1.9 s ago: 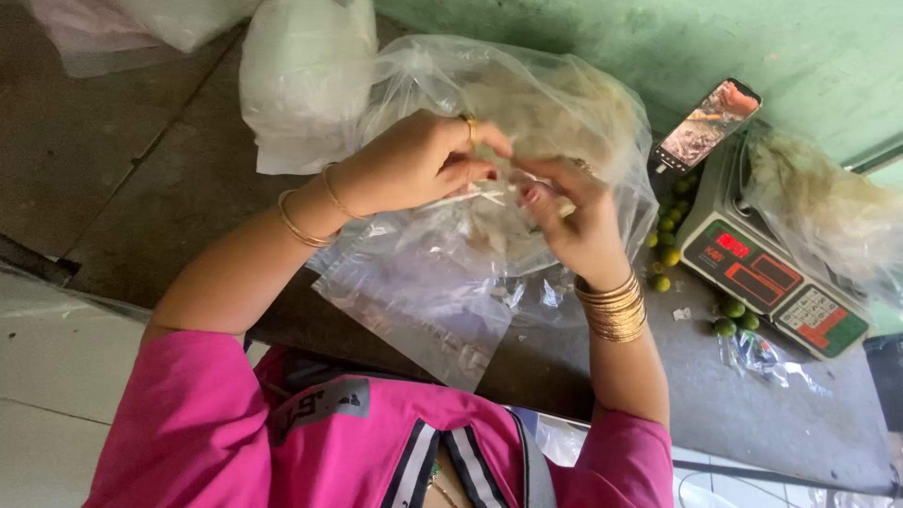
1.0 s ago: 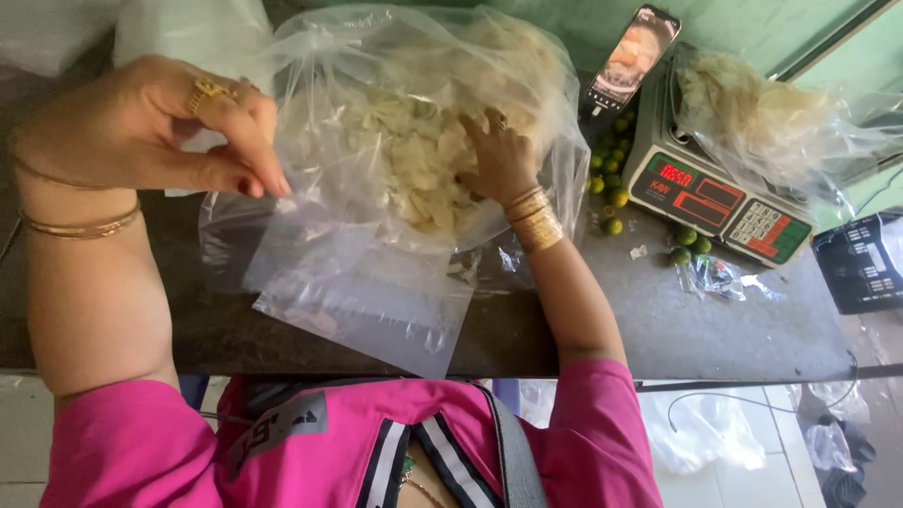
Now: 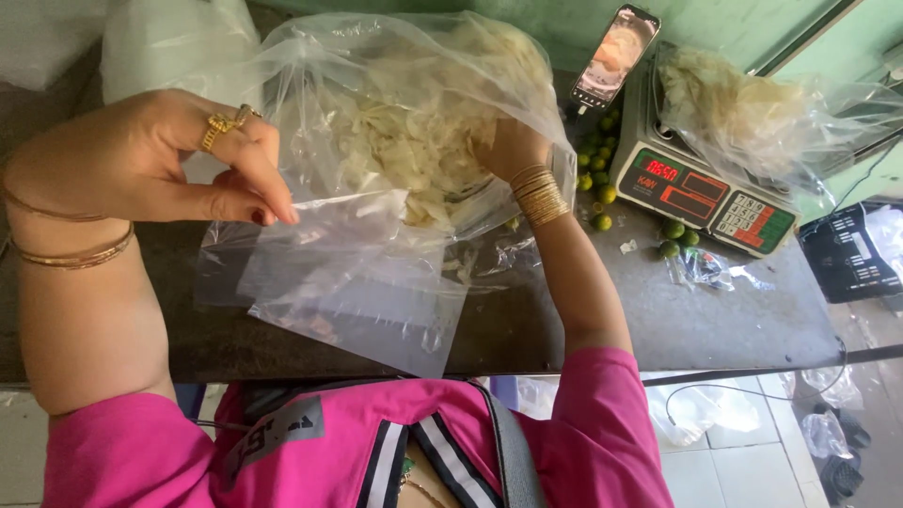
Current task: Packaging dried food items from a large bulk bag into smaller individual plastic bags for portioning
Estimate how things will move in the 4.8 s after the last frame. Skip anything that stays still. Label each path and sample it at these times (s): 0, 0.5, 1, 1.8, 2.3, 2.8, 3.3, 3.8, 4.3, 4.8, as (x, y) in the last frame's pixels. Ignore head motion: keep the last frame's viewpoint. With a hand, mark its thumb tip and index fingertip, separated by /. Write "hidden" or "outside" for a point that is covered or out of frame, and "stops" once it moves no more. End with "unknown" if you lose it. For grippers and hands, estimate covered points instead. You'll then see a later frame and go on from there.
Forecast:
small clear plastic bag: (303, 254) (312, 266) (331, 289) (311, 298) (293, 286) (285, 286) (283, 281) (300, 280) stops
left hand: (266, 227)/(290, 219) (278, 235)/(305, 239) (283, 267)/(309, 260) (274, 275)/(304, 276) (260, 266)/(292, 267) (253, 272)/(286, 272) (247, 257)/(275, 262) (274, 254)/(306, 255) (273, 255)/(307, 253) (284, 251)/(313, 253)
right hand: (464, 135)/(504, 119) (492, 124)/(506, 88) (472, 159)/(478, 129) (463, 117)/(457, 84) (471, 113)/(474, 97) (485, 98)/(487, 112) (519, 80)/(524, 82) (493, 126)/(497, 144) (480, 124)/(503, 115) (492, 106)/(506, 108)

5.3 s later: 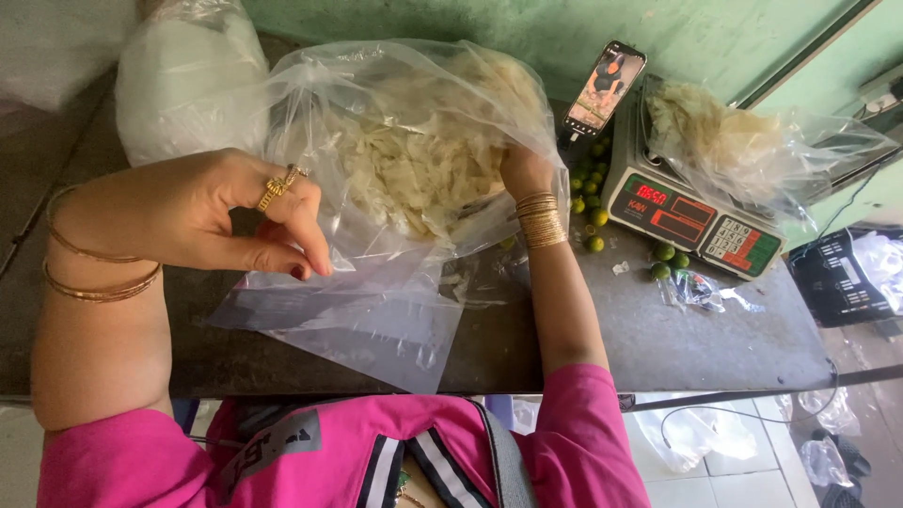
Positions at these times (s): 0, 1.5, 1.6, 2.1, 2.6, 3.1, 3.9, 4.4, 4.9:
small clear plastic bag: (322, 294) (305, 300) (307, 297) (321, 332) (316, 312) (325, 300) (372, 303) (381, 277) (394, 265)
handful of pale dried food strips: hidden hidden hidden hidden hidden hidden (429, 219) (453, 155) (432, 211)
left hand: (303, 273)/(329, 274) (294, 290)/(330, 286) (294, 285)/(330, 282) (294, 283)/(324, 281) (300, 281)/(329, 278) (293, 281)/(326, 278) (409, 256)/(416, 255) (412, 221)/(418, 216) (408, 216)/(414, 207)
right hand: (511, 149)/(510, 146) (449, 128)/(440, 105) (454, 117)/(447, 105) (465, 138)/(464, 129) (497, 117)/(500, 151) (474, 141)/(468, 127) (427, 236)/(414, 202) (453, 158)/(460, 139) (435, 217)/(431, 179)

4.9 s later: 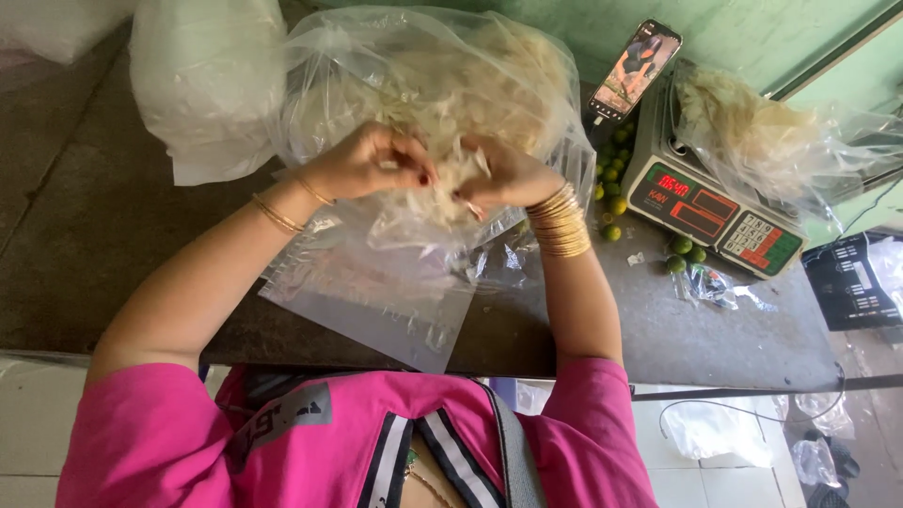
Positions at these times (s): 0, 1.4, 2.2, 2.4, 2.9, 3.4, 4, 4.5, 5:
small clear plastic bag: (412, 233) (403, 240) (407, 238) (409, 235) (405, 231) (427, 244) (768, 122) (779, 128) (768, 129)
handful of pale dried food strips: (451, 181) (402, 269) (403, 269) (402, 270) (397, 265) (406, 258) hidden hidden hidden
left hand: (430, 184)/(436, 175) (431, 189)/(440, 181) (419, 168)/(425, 162) (420, 170)/(425, 165) (416, 170)/(421, 164) (430, 161)/(450, 116) (429, 318)/(429, 304) (423, 338)/(420, 306) (433, 339)/(433, 325)
right hand: (455, 187)/(453, 148) (459, 110)/(437, 154) (449, 224)/(452, 197) (455, 185)/(453, 180) (456, 146)/(434, 150) (482, 203)/(474, 213) (870, 65)/(886, 41) (846, 80)/(837, 131) (758, 77)/(751, 92)

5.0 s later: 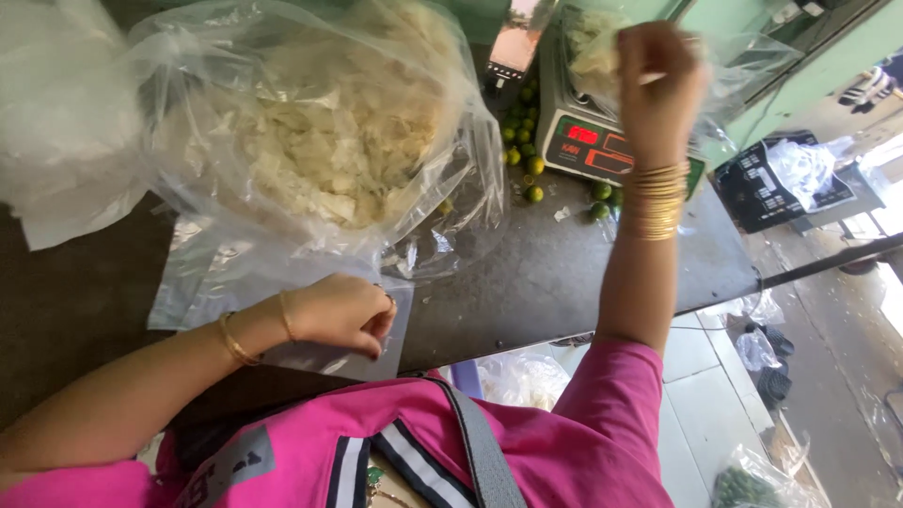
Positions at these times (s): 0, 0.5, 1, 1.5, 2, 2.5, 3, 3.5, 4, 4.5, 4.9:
small clear plastic bag: (282, 303) (296, 320) (289, 282) (303, 225) (288, 243) (295, 257) (221, 306) (231, 296) (257, 300) (253, 289) (256, 279)
left hand: (377, 354)/(374, 340) (381, 330)/(380, 329) (315, 216)/(326, 217) (316, 147)/(286, 178) (267, 190)/(235, 194) (232, 237)/(219, 236) (207, 225)/(240, 220) (227, 226)/(254, 223) (227, 236)/(255, 236) (227, 227)/(251, 229) (201, 220)/(236, 221)
right hand: (625, 31)/(622, 47) (389, 151)/(390, 151) (357, 245)/(350, 231) (368, 156)/(368, 160) (367, 186)/(366, 202) (381, 208)/(371, 220) (418, 182)/(400, 124) (378, 167)/(369, 112) (388, 157)/(359, 115) (389, 138)/(371, 108) (392, 127)/(383, 112)

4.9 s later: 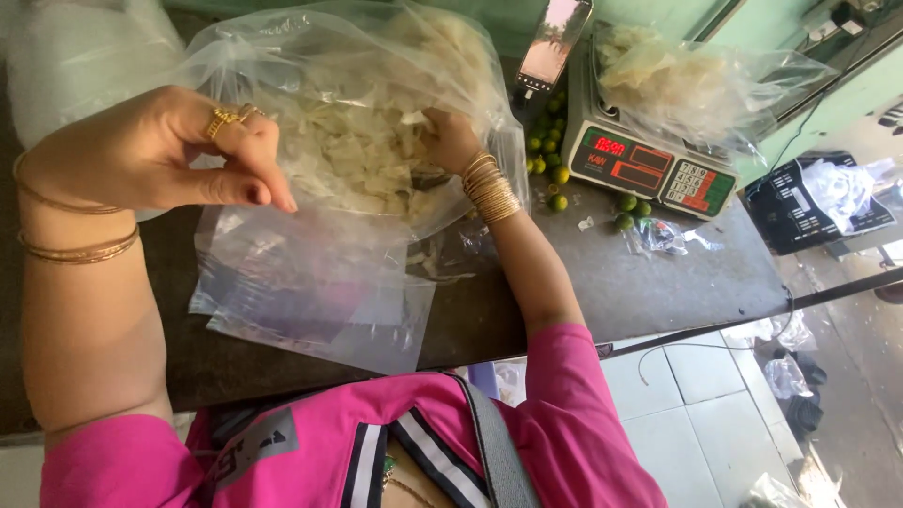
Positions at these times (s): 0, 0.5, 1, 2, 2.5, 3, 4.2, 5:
small clear plastic bag: (303, 265) (302, 260) (315, 258) (317, 240) (317, 250) (311, 250) (320, 258) (314, 254)
left hand: (261, 206)/(290, 210) (265, 197)/(290, 202) (277, 205)/(302, 207) (280, 197)/(307, 198) (282, 201)/(310, 205) (286, 201)/(306, 208) (301, 206)/(322, 209) (306, 201)/(322, 202)
right hand: (425, 132)/(418, 118) (471, 114)/(451, 112) (444, 122)/(446, 132) (706, 77)/(689, 89) (566, 139)/(537, 123) (420, 141)/(407, 119) (401, 182)/(421, 126) (426, 159)/(436, 115)

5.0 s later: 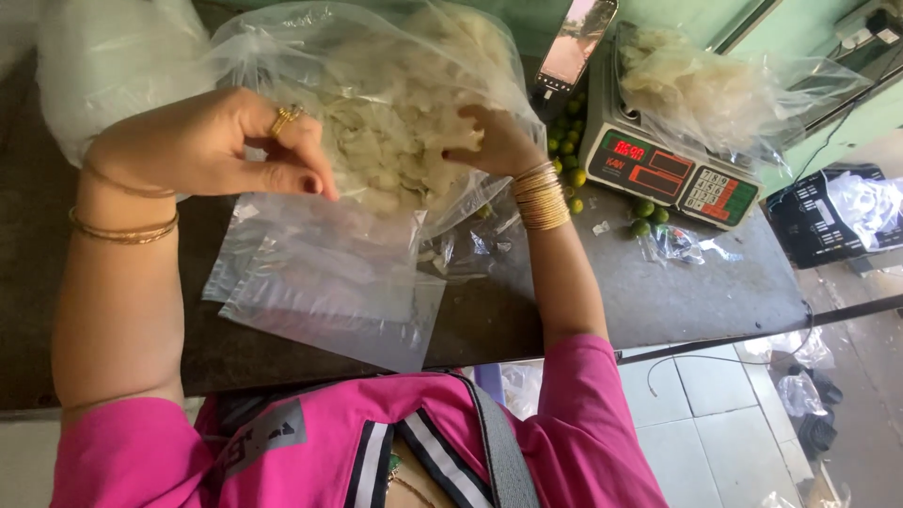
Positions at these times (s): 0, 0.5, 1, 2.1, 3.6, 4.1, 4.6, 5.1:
small clear plastic bag: (322, 251) (344, 248) (352, 237) (359, 245) (355, 253) (351, 258) (361, 251) (368, 243)
handful of pale dried food strips: hidden (420, 167) (425, 115) (392, 212) (358, 297) (351, 295) (353, 294) (360, 288)
left hand: (315, 197)/(332, 199) (382, 184)/(386, 185) (401, 162)/(405, 145) (383, 192)/(391, 186) (374, 171)/(381, 161) (381, 180)/(389, 170) (375, 173)/(381, 162) (368, 167)/(376, 164)
right hand: (439, 158)/(451, 114) (412, 183)/(411, 160) (421, 132)/(404, 121) (397, 140)/(402, 164) (441, 112)/(440, 96) (395, 186)/(373, 169) (412, 196)/(409, 141) (435, 155)/(424, 152)

